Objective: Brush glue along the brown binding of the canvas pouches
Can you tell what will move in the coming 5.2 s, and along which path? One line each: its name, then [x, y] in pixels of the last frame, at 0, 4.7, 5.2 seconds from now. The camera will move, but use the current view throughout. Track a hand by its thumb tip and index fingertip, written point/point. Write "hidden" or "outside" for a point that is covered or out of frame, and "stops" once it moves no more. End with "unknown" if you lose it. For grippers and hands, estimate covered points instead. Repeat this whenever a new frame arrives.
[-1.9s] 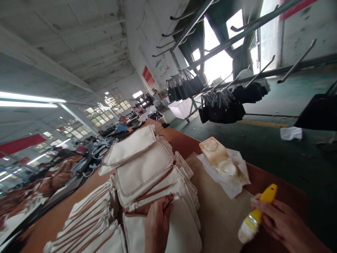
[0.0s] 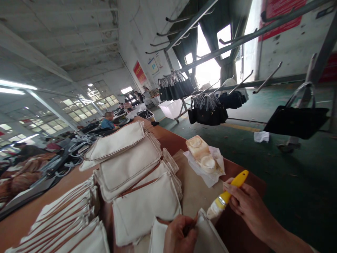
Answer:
yellow-handled glue brush: [226, 195] [246, 168] [215, 158]
canvas pouch with brown binding: [147, 209] hidden [188, 210]
right hand: [227, 185]/[228, 190] [246, 163]/[244, 166] [212, 158]/[211, 159]

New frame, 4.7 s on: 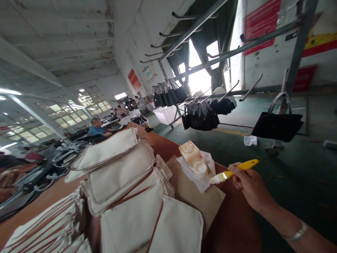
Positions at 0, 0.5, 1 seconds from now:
yellow-handled glue brush: [233, 171] [206, 163] [214, 174]
right hand: [233, 167]/[231, 170] [203, 163]/[202, 165] [212, 176]/[206, 174]

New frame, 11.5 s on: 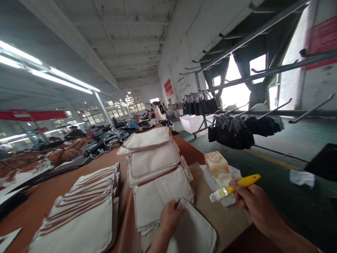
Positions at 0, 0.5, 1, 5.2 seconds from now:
yellow-handled glue brush: hidden [208, 190] [216, 193] hidden
canvas pouch with brown binding: [190, 231] [203, 241] [213, 251] hidden
left hand: [182, 210]/[179, 213] [199, 224]/[198, 229] [206, 245]/[197, 247] [192, 209]/[192, 204]

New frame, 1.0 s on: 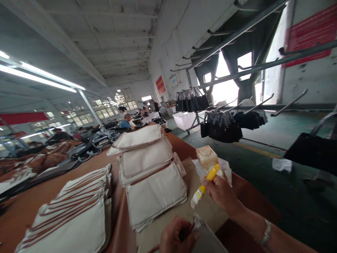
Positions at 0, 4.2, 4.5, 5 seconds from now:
yellow-handled glue brush: [205, 185] hidden [263, 198] [266, 192]
left hand: [197, 234]/[189, 237] [184, 203]/[184, 198] [197, 188]/[196, 185] [196, 199]/[196, 202]

